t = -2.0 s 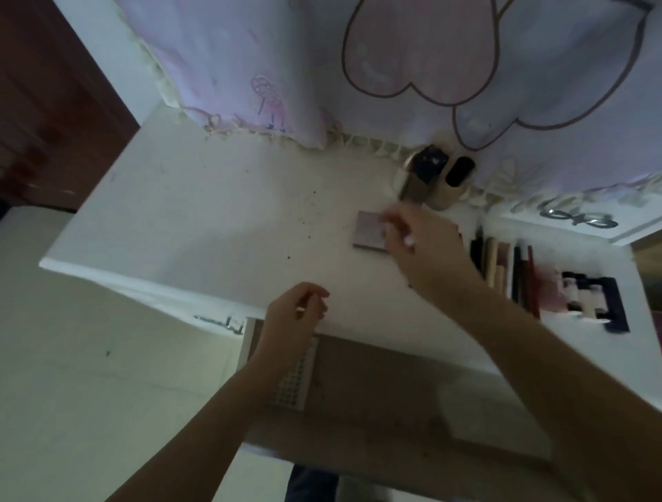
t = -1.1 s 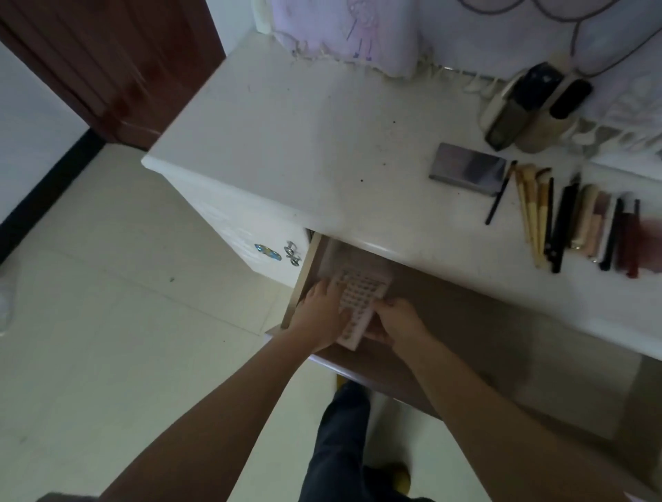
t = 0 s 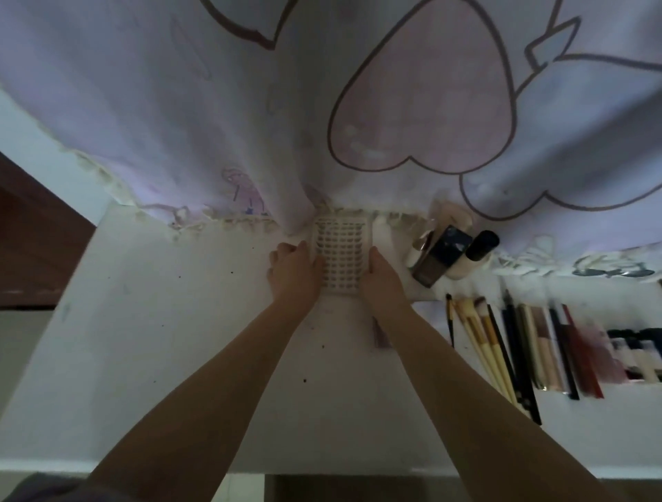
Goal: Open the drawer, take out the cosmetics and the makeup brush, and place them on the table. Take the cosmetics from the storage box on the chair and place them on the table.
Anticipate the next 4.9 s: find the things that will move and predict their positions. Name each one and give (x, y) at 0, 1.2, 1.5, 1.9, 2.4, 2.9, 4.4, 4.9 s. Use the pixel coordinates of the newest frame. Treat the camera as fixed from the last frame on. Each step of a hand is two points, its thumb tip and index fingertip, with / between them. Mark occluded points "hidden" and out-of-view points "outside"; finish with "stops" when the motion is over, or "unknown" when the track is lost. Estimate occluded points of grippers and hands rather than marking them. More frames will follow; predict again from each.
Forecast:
left hand: (317, 256)/(304, 254) outside outside unknown
right hand: (366, 267)/(372, 245) outside outside unknown

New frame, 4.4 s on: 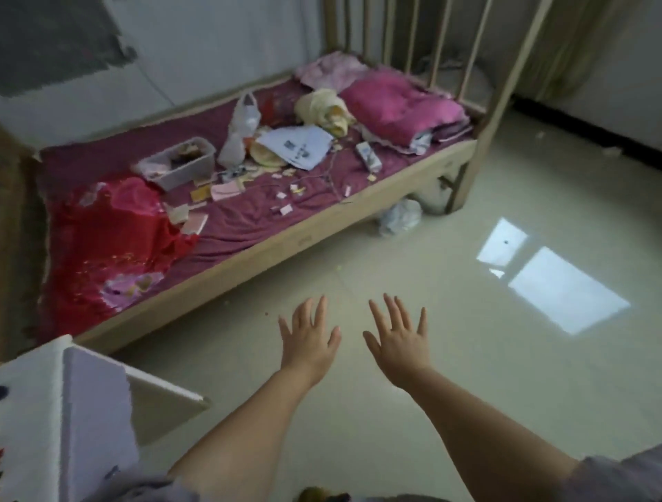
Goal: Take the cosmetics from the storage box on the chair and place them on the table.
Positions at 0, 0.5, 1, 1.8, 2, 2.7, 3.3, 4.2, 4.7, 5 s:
left hand: (336, 321)/(322, 291) outside/(655, 347) outside outside outside outside outside outside outside outside
right hand: (365, 329)/(372, 296) outside outside outside outside outside outside outside outside outside

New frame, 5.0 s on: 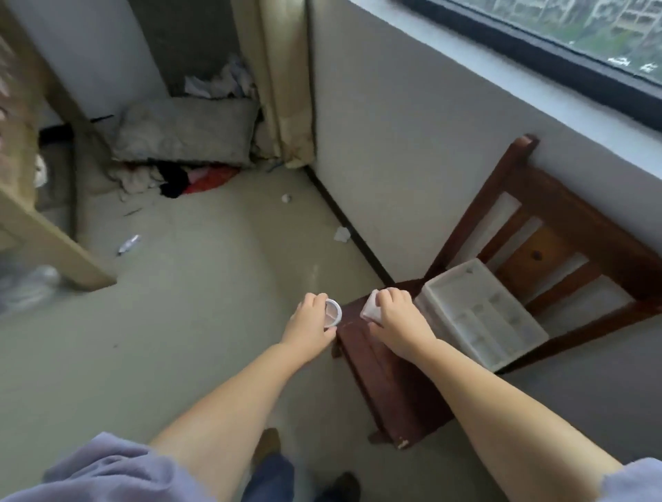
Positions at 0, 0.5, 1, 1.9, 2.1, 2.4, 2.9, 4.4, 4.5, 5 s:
small round white compact: (330, 313) outside outside hidden hidden hidden hidden hidden hidden hidden
pink square blush compact: (372, 308) (45, 443) outside hidden hidden hidden hidden hidden hidden hidden
left hand: (334, 323)/(327, 301) outside outside unknown
right hand: (370, 320)/(379, 301) (64, 446)/(75, 422) outside unknown

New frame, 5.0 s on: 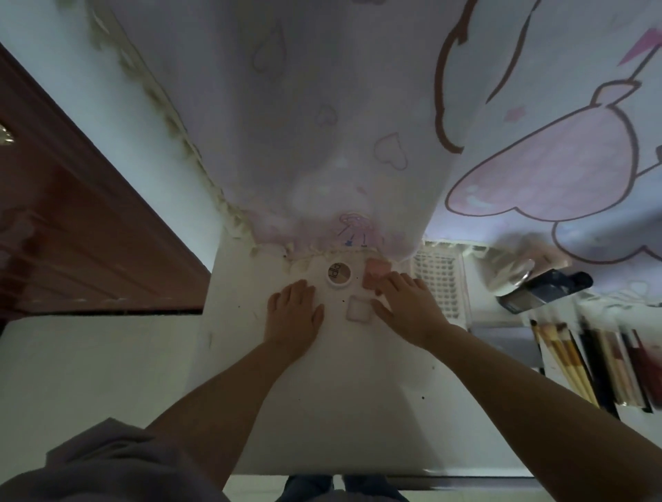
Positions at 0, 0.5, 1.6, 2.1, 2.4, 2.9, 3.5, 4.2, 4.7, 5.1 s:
left hand: (319, 303)/(311, 282) (415, 312)/(417, 288) unknown
right hand: (373, 300)/(378, 288) (442, 342)/(462, 314) unknown

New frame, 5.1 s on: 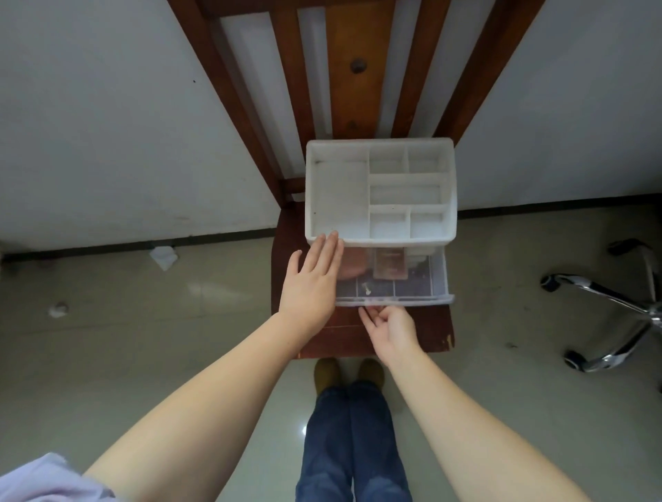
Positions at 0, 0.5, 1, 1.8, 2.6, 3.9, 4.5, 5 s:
clear plastic organizer drawer: (385, 277) (376, 285) (376, 285) (378, 260) (383, 248) stops
pink makeup sponge: (352, 263) (352, 263) (359, 274) (350, 302) (236, 339) hidden hidden hidden
clear square eyeshadow case: (390, 263) (390, 263) (389, 269) (410, 294) (291, 329) hidden hidden hidden
left hand: (323, 279)/(337, 235) (352, 286)/(350, 257) (353, 292)/(360, 251) (354, 324)/(353, 264) (272, 336)/(233, 281) unknown
right hand: (377, 322)/(380, 297) (398, 279)/(392, 255) (389, 287)/(385, 258) (406, 311)/(401, 263) (313, 307)/(307, 279) unknown

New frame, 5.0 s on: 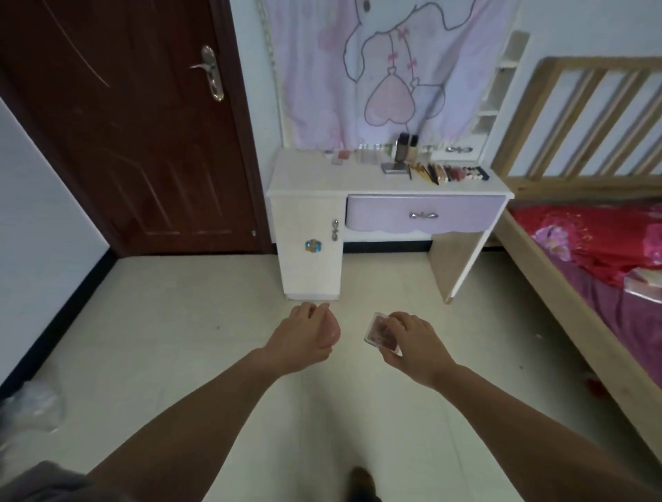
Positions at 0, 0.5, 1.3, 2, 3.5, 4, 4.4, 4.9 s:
pink makeup sponge: (328, 329) (319, 207) (352, 164) (353, 162) hidden hidden hidden hidden
clear square eyeshadow case: (383, 332) (358, 211) (368, 165) (367, 162) hidden hidden hidden hidden
left hand: (331, 345)/(324, 299) (322, 220)/(313, 197) (351, 175)/(351, 163) (361, 151)/(362, 144) outside unknown
right hand: (382, 348)/(381, 322) (359, 220)/(359, 209) (368, 170)/(369, 167) (373, 157)/(377, 154) outside unknown

